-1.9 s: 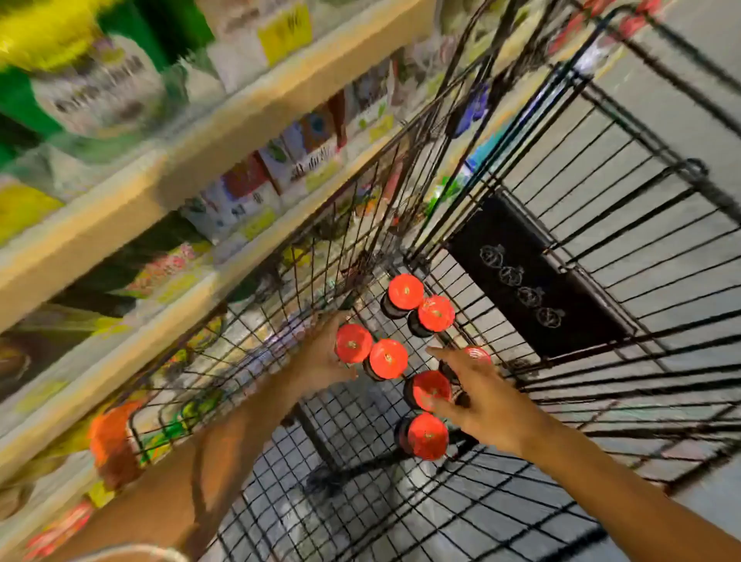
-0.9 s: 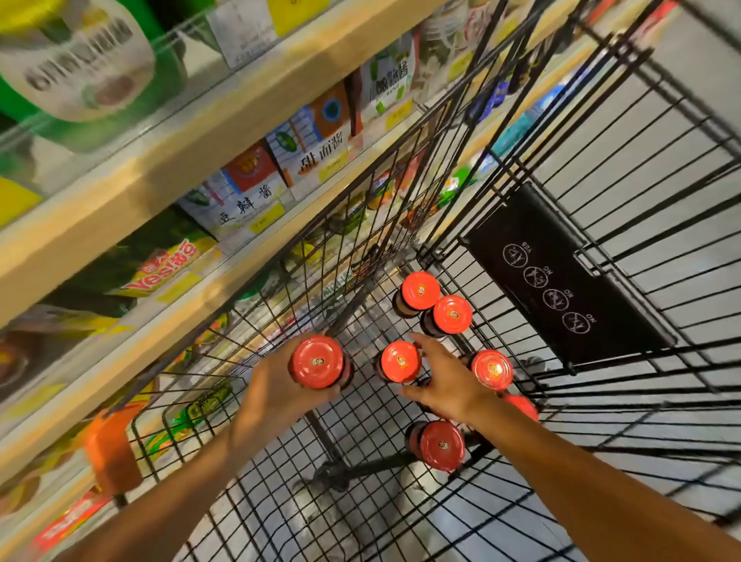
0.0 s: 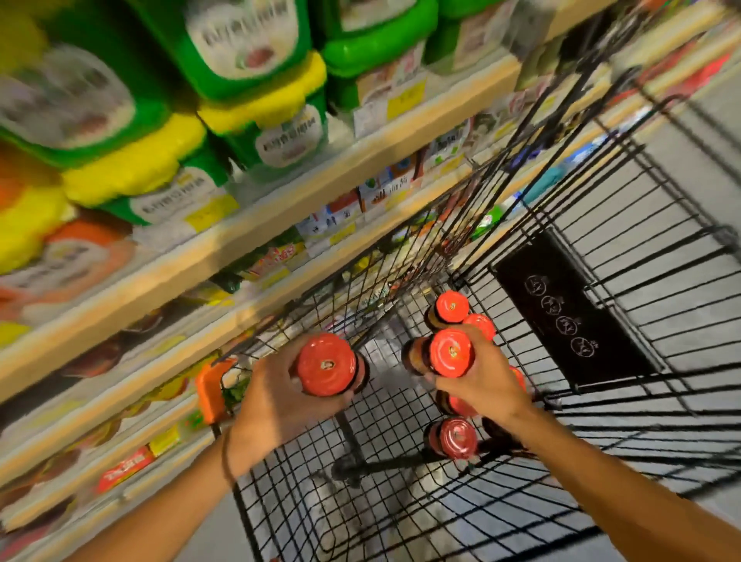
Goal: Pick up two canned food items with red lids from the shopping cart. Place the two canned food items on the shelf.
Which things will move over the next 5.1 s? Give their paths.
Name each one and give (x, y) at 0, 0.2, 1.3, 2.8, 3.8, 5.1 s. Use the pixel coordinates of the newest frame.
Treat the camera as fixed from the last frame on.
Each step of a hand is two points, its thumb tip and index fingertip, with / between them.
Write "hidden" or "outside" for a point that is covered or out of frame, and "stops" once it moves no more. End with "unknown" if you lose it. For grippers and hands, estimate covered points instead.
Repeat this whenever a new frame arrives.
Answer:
red-lidded sauce jar: (332, 366) (286, 358) hidden hidden hidden hidden
red-lidded sauce jar: (440, 353) (476, 325) hidden hidden hidden hidden
left hand: (354, 406)/(331, 341) (343, 423)/(278, 313) unknown
right hand: (430, 383)/(445, 338) (449, 373)/(470, 305) unknown

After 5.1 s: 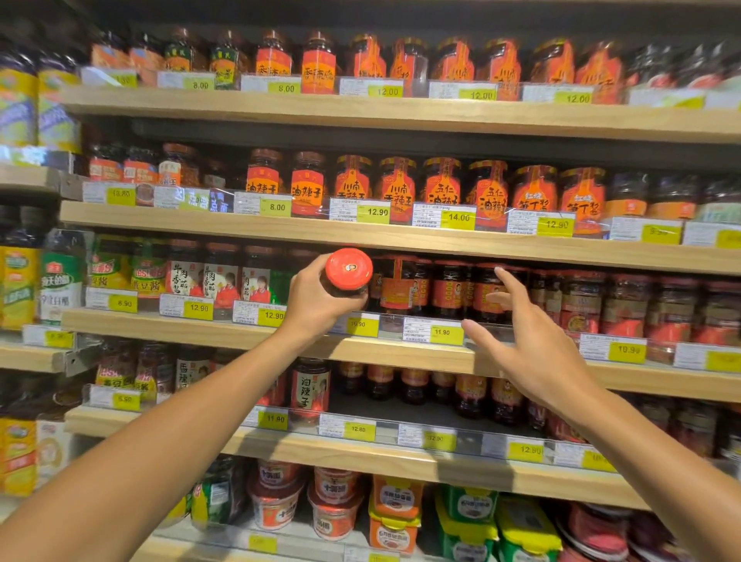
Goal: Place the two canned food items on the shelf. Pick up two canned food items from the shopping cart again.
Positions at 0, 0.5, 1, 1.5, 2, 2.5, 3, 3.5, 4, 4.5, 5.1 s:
left hand: (369, 300)/(348, 262) (372, 273)/(336, 280) (374, 272)/(347, 268) (352, 284)/(335, 291) (399, 418)/(413, 382) outside/(528, 549) outside outside outside outside outside
right hand: (467, 324)/(500, 263) (481, 333)/(516, 263) (482, 346)/(512, 282) (480, 353)/(508, 292) (500, 435)/(513, 383) outside outside outside outside outside outside

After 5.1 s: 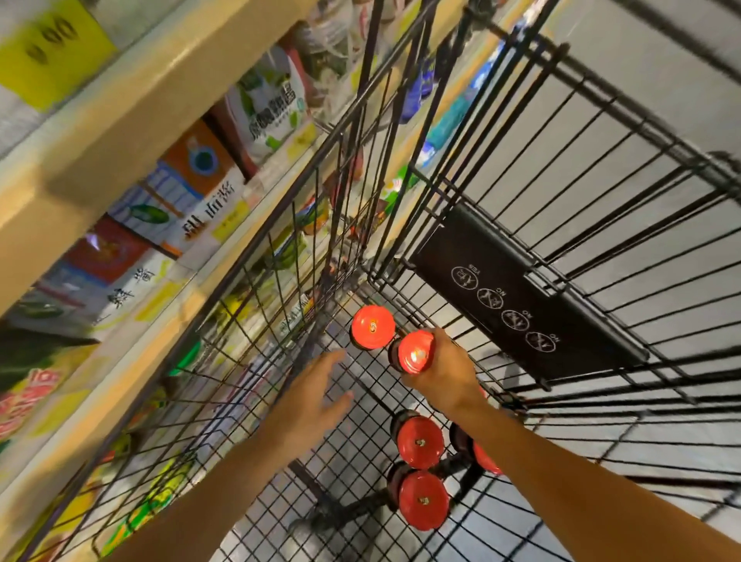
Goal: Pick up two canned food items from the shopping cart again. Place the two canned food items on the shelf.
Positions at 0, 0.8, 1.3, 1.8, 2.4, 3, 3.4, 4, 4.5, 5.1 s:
red-lidded sauce jar: (412, 352) (431, 353) (433, 365) hidden hidden hidden hidden hidden hidden hidden
red-lidded sauce jar: (372, 328) (376, 325) (325, 346) hidden hidden hidden hidden hidden hidden hidden
left hand: (354, 393)/(348, 346) (381, 352)/(386, 306) (354, 383)/(335, 316) unknown
right hand: (401, 380)/(416, 341) (421, 387)/(435, 339) (418, 417)/(440, 341) unknown

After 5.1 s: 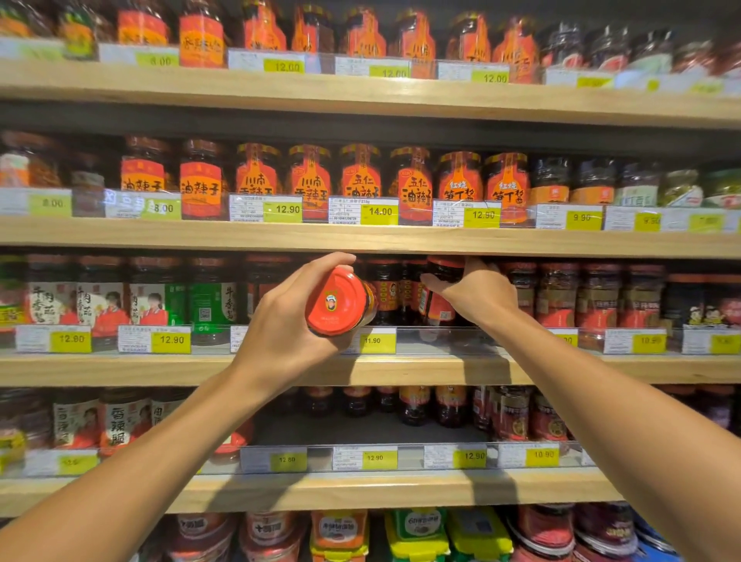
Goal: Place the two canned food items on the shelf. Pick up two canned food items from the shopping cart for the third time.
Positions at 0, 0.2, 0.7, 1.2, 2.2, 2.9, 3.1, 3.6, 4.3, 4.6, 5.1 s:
red-lidded sauce jar: (343, 302) (348, 302) (355, 293) (368, 291) (382, 291) stops
left hand: (357, 334)/(352, 257) (363, 331)/(355, 256) (382, 320)/(361, 268) (390, 288)/(348, 290) (393, 304)/(366, 320) (446, 467)/(455, 427) outside/(517, 538) outside outside outside outside
right hand: (423, 273)/(463, 279) (417, 285)/(465, 255) (424, 287)/(462, 268) (426, 288)/(459, 276) (450, 302)/(476, 286) (519, 481)/(516, 436) outside/(572, 550) outside outside outside outside

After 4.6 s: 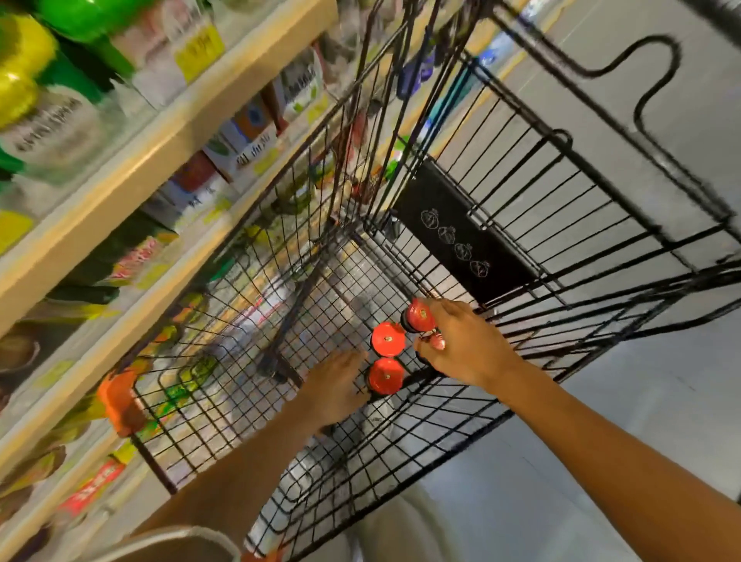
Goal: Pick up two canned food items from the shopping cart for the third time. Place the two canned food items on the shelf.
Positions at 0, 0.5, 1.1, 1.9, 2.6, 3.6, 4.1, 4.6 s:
red-lidded sauce jar: (384, 377) (385, 377) (323, 375) (211, 362) (41, 380) hidden hidden hidden
red-lidded sauce jar: (388, 340) (388, 340) (388, 340) (383, 337) (299, 317) hidden hidden hidden
left hand: (370, 393)/(364, 346) (395, 400)/(384, 359) (340, 404)/(331, 357) (248, 383)/(215, 332) (125, 412)/(54, 321) unknown
right hand: (416, 341)/(419, 298) (414, 348)/(417, 307) (387, 363)/(396, 324) (361, 352)/(389, 330) (286, 362)/(296, 301) unknown

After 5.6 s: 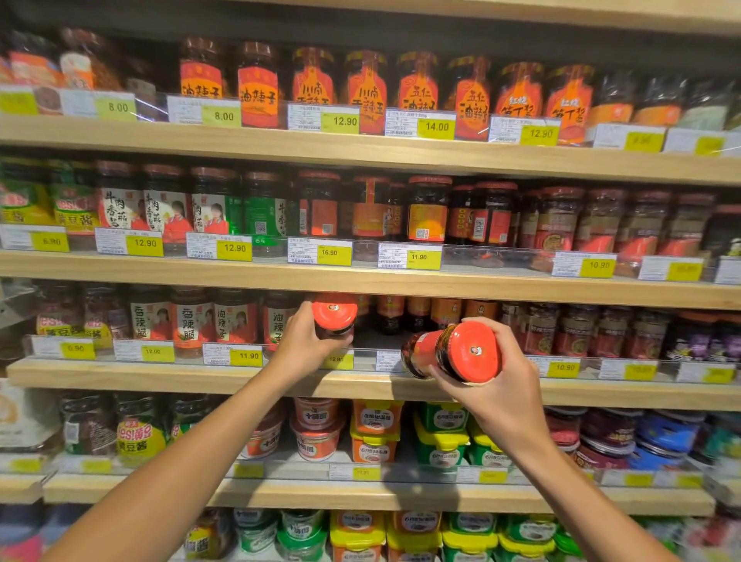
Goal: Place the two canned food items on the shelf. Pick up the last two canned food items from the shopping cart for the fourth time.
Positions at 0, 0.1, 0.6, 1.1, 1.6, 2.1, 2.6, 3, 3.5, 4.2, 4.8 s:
red-lidded sauce jar: (453, 353) (453, 351) (453, 329) (440, 322) (417, 320) (393, 323) (392, 322) (395, 321) (395, 321) hidden hidden
left hand: (352, 341)/(328, 317) (351, 336)/(324, 322) (356, 317)/(332, 328) (342, 341)/(315, 302) (322, 363)/(320, 320) (328, 383)/(336, 335) (321, 394)/(330, 348) (370, 389)/(380, 350) (477, 438)/(487, 398) outside outside
right hand: (429, 377)/(463, 324) (430, 374)/(464, 323) (432, 342)/(466, 303) (416, 334)/(461, 300) (398, 326)/(417, 329) (380, 307)/(406, 312) (385, 319)/(403, 333) (415, 338)/(430, 313) (520, 420)/(522, 377) outside outside

